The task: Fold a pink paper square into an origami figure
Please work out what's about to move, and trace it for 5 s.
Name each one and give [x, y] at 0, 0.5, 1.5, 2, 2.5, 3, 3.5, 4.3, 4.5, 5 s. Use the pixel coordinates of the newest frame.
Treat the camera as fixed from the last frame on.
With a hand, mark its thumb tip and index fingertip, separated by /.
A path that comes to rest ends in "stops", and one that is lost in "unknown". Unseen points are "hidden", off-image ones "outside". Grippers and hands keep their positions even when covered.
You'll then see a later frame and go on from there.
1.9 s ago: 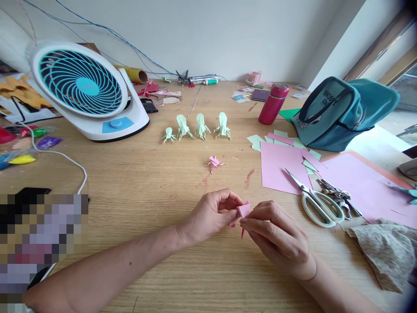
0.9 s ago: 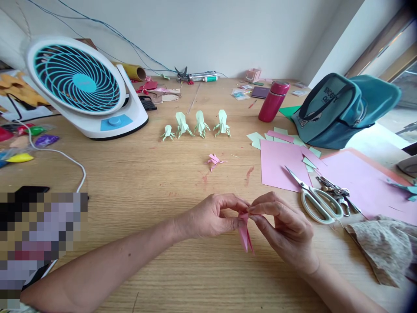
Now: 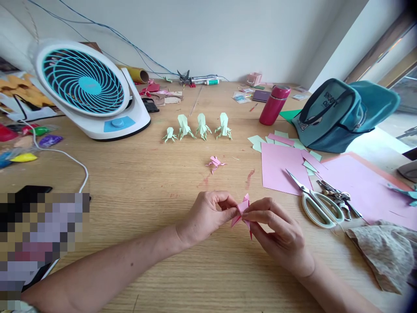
partly folded pink origami paper: [243, 209] [246, 206] [256, 203] [249, 209] [245, 206] [233, 208] [236, 218] [238, 216] stops
left hand: [249, 211]/[242, 216] [247, 208]/[246, 211] [251, 212]/[250, 207] [246, 218]/[254, 208] [239, 201]/[243, 201] [243, 209]/[241, 191] [233, 210]/[235, 204] [228, 220]/[237, 217] [229, 222]/[237, 220] [229, 226]/[239, 220]
right hand: [251, 221]/[243, 220] [253, 223]/[240, 221] [252, 207]/[252, 194] [243, 212]/[241, 197] [247, 204]/[245, 194] [243, 206]/[244, 194] [241, 214]/[244, 220] [242, 215]/[241, 215] [239, 213]/[237, 211] [245, 215]/[239, 217]

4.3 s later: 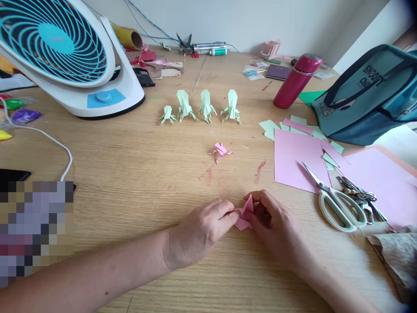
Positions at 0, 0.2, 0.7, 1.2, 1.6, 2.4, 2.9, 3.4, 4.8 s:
partly folded pink origami paper: [246, 215] [245, 216] [247, 218] [247, 224] [245, 220] [241, 215] [241, 219] [239, 213] [239, 215]
left hand: [234, 220]/[245, 217] [236, 223]/[244, 220] [235, 226]/[247, 220] [236, 227]/[247, 221] [240, 233]/[245, 223] [237, 232]/[244, 229] [240, 229]/[240, 228] [239, 230]/[245, 194] [235, 219]/[239, 219]
right hand: [250, 213]/[248, 213] [246, 212]/[244, 209] [254, 214]/[247, 216] [254, 223]/[253, 231] [250, 222]/[247, 231] [250, 220]/[251, 225] [248, 224]/[253, 229] [246, 222]/[239, 227] [249, 220]/[244, 226]

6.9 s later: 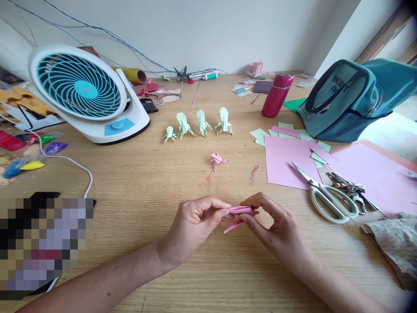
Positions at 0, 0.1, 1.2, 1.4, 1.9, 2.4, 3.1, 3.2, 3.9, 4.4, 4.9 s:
partly folded pink origami paper: [239, 214] [239, 214] [237, 225] [236, 228] [237, 222] [236, 221] [238, 221] [237, 221] [242, 216] [236, 223] [235, 227]
left hand: [229, 211]/[235, 213] [229, 211]/[234, 212] [233, 220]/[234, 224] [233, 221]/[235, 228] [229, 215]/[232, 220] [232, 215]/[234, 218] [233, 217]/[235, 217] [232, 217]/[235, 216] [229, 214]/[229, 208] [228, 219]/[235, 218] [228, 217]/[229, 227]
right hand: [242, 214]/[241, 213] [243, 213]/[241, 216] [243, 220]/[237, 221] [242, 222]/[237, 225] [243, 216]/[241, 224] [242, 217]/[238, 221] [241, 216]/[235, 218] [241, 217]/[234, 218] [247, 213]/[242, 215] [241, 218]/[236, 221] [241, 220]/[234, 221]

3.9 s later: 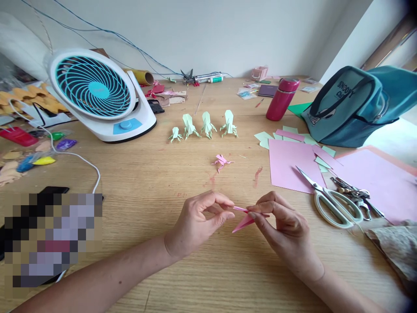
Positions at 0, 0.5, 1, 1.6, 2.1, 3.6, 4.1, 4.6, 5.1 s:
partly folded pink origami paper: [246, 217] [241, 223] [240, 227] [244, 223] [244, 216] [244, 206] [247, 198] [252, 193] [249, 199]
left hand: [234, 214]/[234, 208] [233, 218]/[240, 218] [233, 217]/[234, 226] [232, 214]/[232, 222] [229, 204]/[232, 215] [237, 206]/[230, 214] [257, 207]/[244, 210] [265, 197]/[250, 186] [261, 193]/[243, 199]
right hand: [251, 214]/[247, 215] [246, 218]/[241, 220] [245, 220]/[239, 221] [246, 217]/[244, 224] [250, 207]/[249, 217] [247, 212]/[243, 214] [248, 210]/[253, 217] [246, 207]/[256, 218] [247, 201]/[255, 219]

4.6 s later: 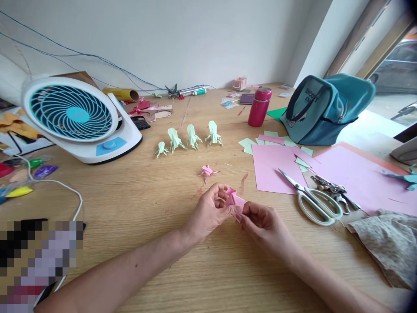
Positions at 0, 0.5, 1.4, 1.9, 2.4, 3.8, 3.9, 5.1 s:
partly folded pink origami paper: [236, 203] [233, 210] [227, 204] [226, 201] [228, 204] [244, 200] [244, 201] [248, 206]
left hand: [246, 207]/[234, 195] [242, 202]/[228, 210] [231, 194]/[218, 203] [236, 200]/[227, 207] [241, 208]/[229, 213] [234, 217]/[234, 221] [232, 216]/[233, 222] [227, 215]/[230, 222]
right hand: [232, 217]/[243, 227] [231, 212]/[242, 229] [228, 223]/[235, 236] [228, 223]/[235, 230] [233, 214]/[237, 222] [237, 207]/[240, 209] [237, 207]/[239, 208] [235, 211]/[245, 218]

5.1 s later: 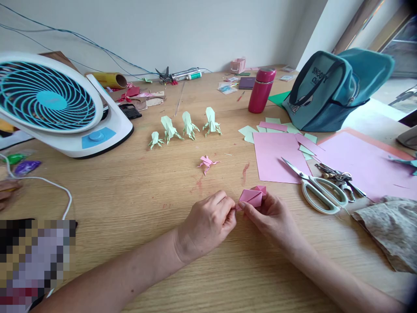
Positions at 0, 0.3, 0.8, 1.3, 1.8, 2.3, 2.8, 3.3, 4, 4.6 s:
partly folded pink origami paper: [251, 198] [252, 199] [253, 197] [253, 195] [252, 196] [238, 207] [234, 213] [232, 207] [235, 193] [236, 197]
left hand: [229, 208]/[232, 215] [230, 209]/[231, 215] [229, 206]/[233, 214] [240, 206]/[230, 215] [239, 208]/[232, 217] [242, 201]/[232, 209] [242, 203]/[231, 211] [238, 194]/[222, 206] [234, 190]/[225, 198] [235, 190]/[222, 201]
right hand: [238, 204]/[249, 210] [237, 203]/[247, 208] [238, 203]/[248, 207] [240, 204]/[245, 205] [240, 205]/[242, 209] [230, 220]/[238, 226] [229, 216]/[241, 231] [228, 221]/[239, 235] [235, 210]/[241, 228] [237, 213]/[261, 226]

